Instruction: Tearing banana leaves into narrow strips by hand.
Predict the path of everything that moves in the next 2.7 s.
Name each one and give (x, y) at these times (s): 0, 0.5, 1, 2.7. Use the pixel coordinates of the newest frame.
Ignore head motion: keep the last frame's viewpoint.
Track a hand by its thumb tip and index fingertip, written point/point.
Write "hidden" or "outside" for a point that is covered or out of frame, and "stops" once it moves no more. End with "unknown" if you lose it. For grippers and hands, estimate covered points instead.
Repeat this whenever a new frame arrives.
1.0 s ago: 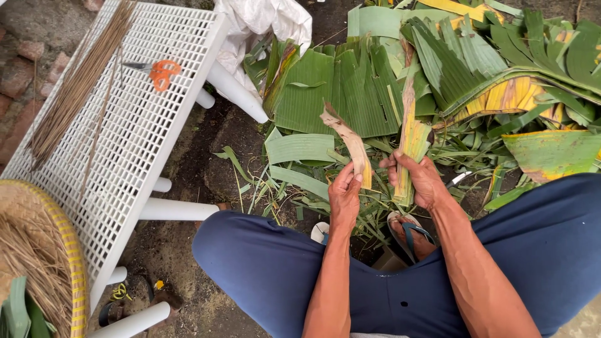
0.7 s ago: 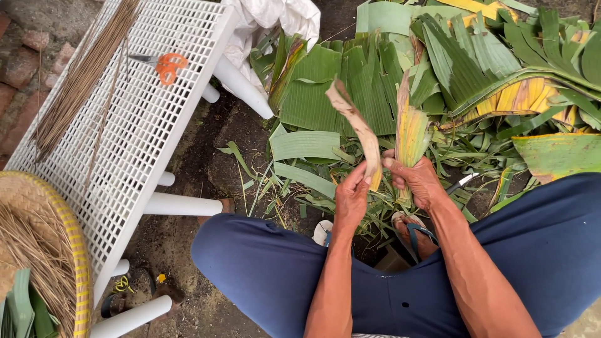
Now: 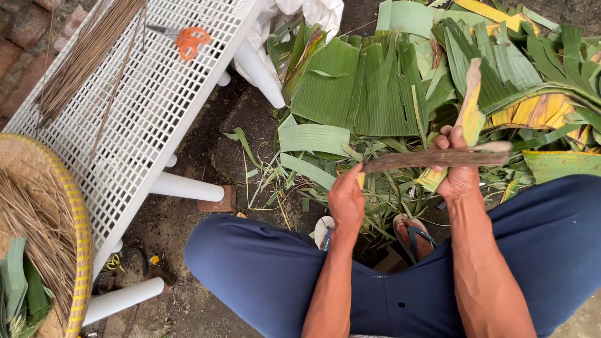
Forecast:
dry brown banana leaf strip: (432, 159) (389, 113) (407, 148) (407, 148)
yellow-green banana leaf piece: (465, 127) (485, 112) (373, 174) (265, 125)
left hand: (354, 179)/(360, 164) (360, 167)/(356, 153) (392, 165)/(401, 170) (267, 132)/(270, 111)
right hand: (457, 130)/(446, 131) (473, 134)/(457, 138) (372, 204)/(367, 204) unknown

